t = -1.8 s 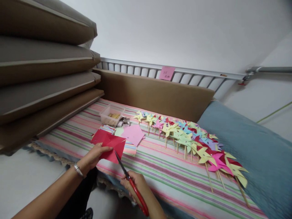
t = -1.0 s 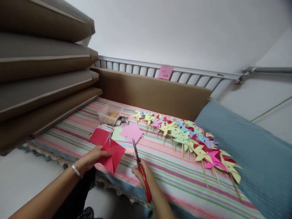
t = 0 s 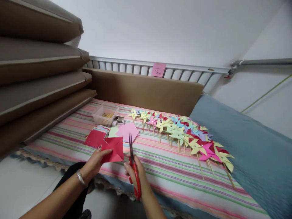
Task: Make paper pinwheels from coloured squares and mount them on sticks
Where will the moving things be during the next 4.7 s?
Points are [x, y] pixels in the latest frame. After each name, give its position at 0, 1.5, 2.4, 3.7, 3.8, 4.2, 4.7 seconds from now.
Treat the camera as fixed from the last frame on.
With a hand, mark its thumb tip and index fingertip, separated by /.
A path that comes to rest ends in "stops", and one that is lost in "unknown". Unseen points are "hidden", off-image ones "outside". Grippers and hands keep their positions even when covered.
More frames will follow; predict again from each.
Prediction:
red paper square: [113, 149] [106, 147] [106, 147] [124, 162] [125, 159] [117, 154] [105, 147]
red-handled scissors: [133, 164] [125, 177] [124, 177] [141, 161] [141, 161] [135, 164] [126, 177]
left hand: [114, 150]/[115, 148] [106, 147]/[108, 143] [105, 147]/[107, 144] [118, 157]/[122, 158] [121, 159]/[123, 158] [119, 155]/[120, 154] [107, 148]/[105, 147]
right hand: [125, 161]/[126, 157] [116, 178]/[116, 178] [114, 178]/[115, 177] [132, 160]/[135, 152] [133, 158]/[136, 152] [127, 161]/[129, 155] [116, 176]/[117, 174]

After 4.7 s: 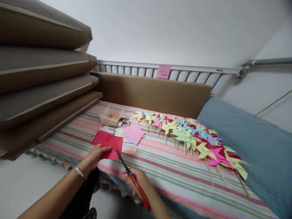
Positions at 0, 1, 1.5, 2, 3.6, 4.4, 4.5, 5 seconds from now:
red paper square: [111, 147] [113, 146] [113, 146] [116, 156] [110, 146] [112, 148] stops
red-handled scissors: [132, 177] [132, 177] [132, 178] [145, 168] [134, 176] [134, 179] stops
left hand: [113, 148]/[112, 147] [114, 148]/[113, 146] [114, 148]/[114, 145] [116, 155]/[117, 154] [113, 147]/[113, 145] [114, 150]/[115, 145] stops
right hand: [122, 176]/[123, 174] [122, 176]/[123, 177] [123, 177]/[123, 177] [136, 169]/[136, 158] [125, 175]/[125, 174] [124, 179]/[123, 179] [124, 179]/[124, 179] [124, 181]/[125, 180]

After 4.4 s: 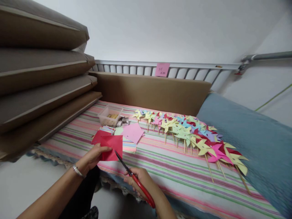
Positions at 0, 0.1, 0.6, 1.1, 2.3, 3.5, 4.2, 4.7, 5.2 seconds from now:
red paper square: [111, 147] [111, 147] [112, 148] [107, 143] [113, 149] [85, 148] [75, 152] [94, 157] [94, 160]
red-handled scissors: [134, 177] [134, 177] [133, 177] [139, 177] [156, 160] stops
left hand: [113, 149]/[114, 144] [113, 149]/[114, 144] [113, 149]/[113, 146] [109, 145]/[108, 142] [106, 147]/[109, 146] [85, 150]/[88, 144] [77, 156]/[79, 151] [93, 160]/[94, 158] [90, 164]/[93, 160]
right hand: [124, 177]/[123, 177] [124, 177]/[124, 178] [124, 180]/[125, 178] [141, 178]/[133, 169] [119, 150]/[121, 152] [93, 169]/[88, 156] [75, 173]/[68, 172] [95, 170]/[91, 169] [99, 168]/[97, 168]

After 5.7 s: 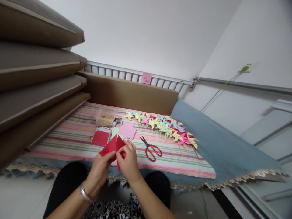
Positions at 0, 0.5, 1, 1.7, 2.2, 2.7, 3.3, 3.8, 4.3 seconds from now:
red paper square: [115, 148] [117, 156] [118, 156] [113, 155] [113, 156] [114, 156] [117, 165] [117, 165] [119, 156]
left hand: [117, 150]/[117, 148] [118, 156]/[118, 152] [118, 156]/[117, 157] [113, 153]/[112, 154] [116, 157]/[114, 159] [117, 157]/[116, 159] [118, 168]/[117, 166] [118, 167]/[117, 165] [112, 153]/[115, 152]
right hand: [119, 153]/[118, 154] [117, 154]/[116, 147] [119, 153]/[120, 145] [126, 163]/[120, 162] [118, 159]/[117, 159] [119, 159]/[117, 159] [120, 164]/[115, 152] [118, 165]/[115, 155] [119, 153]/[120, 147]

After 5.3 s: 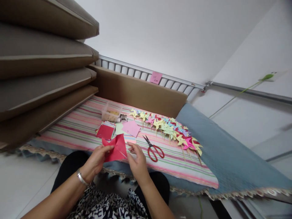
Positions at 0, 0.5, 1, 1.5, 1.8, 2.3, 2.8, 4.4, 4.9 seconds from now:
red paper square: [116, 149] [115, 151] [116, 153] [117, 153] [118, 153] [119, 160] [122, 152] [116, 150] [117, 152]
right hand: [128, 153]/[127, 143] [121, 157]/[118, 156] [120, 155]/[120, 155] [122, 154]/[120, 154] [122, 153]/[120, 154] [123, 157]/[118, 146] [125, 151]/[125, 142] [122, 155]/[119, 154] [122, 152]/[120, 153]

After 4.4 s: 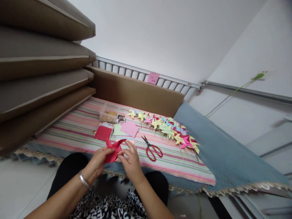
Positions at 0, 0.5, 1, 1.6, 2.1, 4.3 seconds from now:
red paper square: [114, 150] [115, 152] [115, 153] [116, 152] [113, 150] [120, 126]
left hand: [117, 150]/[115, 150] [119, 152]/[118, 152] [119, 152]/[118, 152] [117, 151]/[117, 151] [115, 150]/[115, 151] [121, 126]/[120, 127]
right hand: [120, 156]/[118, 155] [120, 152]/[118, 153] [120, 152]/[119, 153] [120, 151]/[120, 149] [113, 151]/[114, 152] [127, 134]/[127, 134]

